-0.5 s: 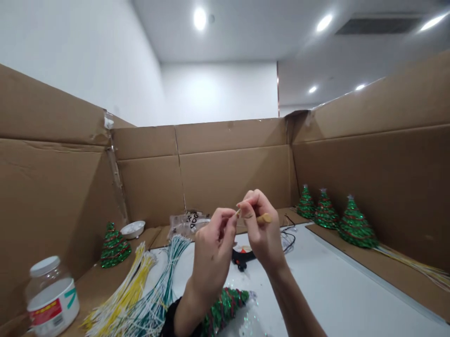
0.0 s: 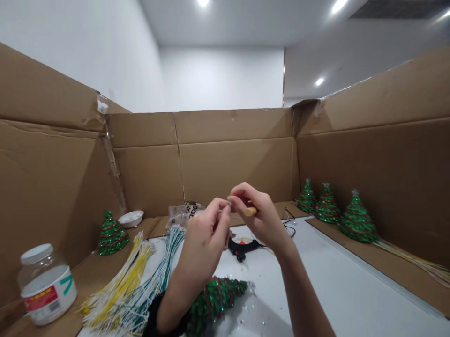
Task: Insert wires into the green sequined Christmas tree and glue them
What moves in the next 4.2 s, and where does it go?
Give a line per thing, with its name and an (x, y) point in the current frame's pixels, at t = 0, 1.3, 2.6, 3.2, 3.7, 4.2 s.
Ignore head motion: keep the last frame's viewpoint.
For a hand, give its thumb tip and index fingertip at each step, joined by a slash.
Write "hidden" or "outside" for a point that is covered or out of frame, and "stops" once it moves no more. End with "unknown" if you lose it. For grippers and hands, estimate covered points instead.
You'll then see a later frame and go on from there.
wooden-handled craft tool: (248, 212) (248, 210) (279, 217) (321, 202) (360, 198) hidden
thin yellow wire: (230, 205) (227, 204) (244, 199) (262, 204) (262, 199) (224, 233)
left hand: (230, 209)/(236, 217) (228, 206)/(228, 219) (241, 208)/(241, 219) (252, 217)/(254, 230) (224, 220)/(224, 229) (220, 230)/(215, 243)
right hand: (231, 200)/(235, 207) (229, 196)/(229, 202) (254, 192)/(252, 196) (275, 183)/(284, 189) (323, 173)/(324, 176) unknown

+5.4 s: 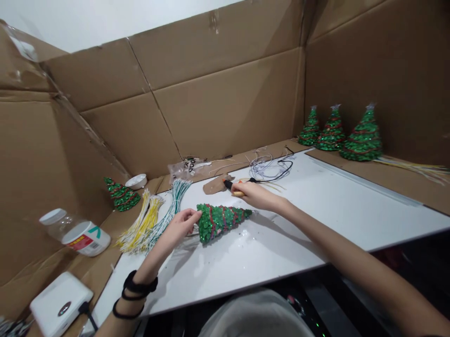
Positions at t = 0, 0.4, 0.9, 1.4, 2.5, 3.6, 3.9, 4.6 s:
green sequined Christmas tree: (219, 220) (231, 213) (230, 212) (231, 211) (225, 209) (224, 226) (224, 228) (223, 212)
left hand: (205, 211)/(199, 221) (213, 224)/(208, 219) (211, 222)/(205, 215) (215, 212)/(214, 212) (211, 205)/(207, 211) (210, 246)/(208, 243) (209, 248)/(208, 245) (207, 209)/(200, 221)
right hand: (238, 194)/(236, 198) (246, 186)/(240, 187) (247, 192)/(239, 190) stops

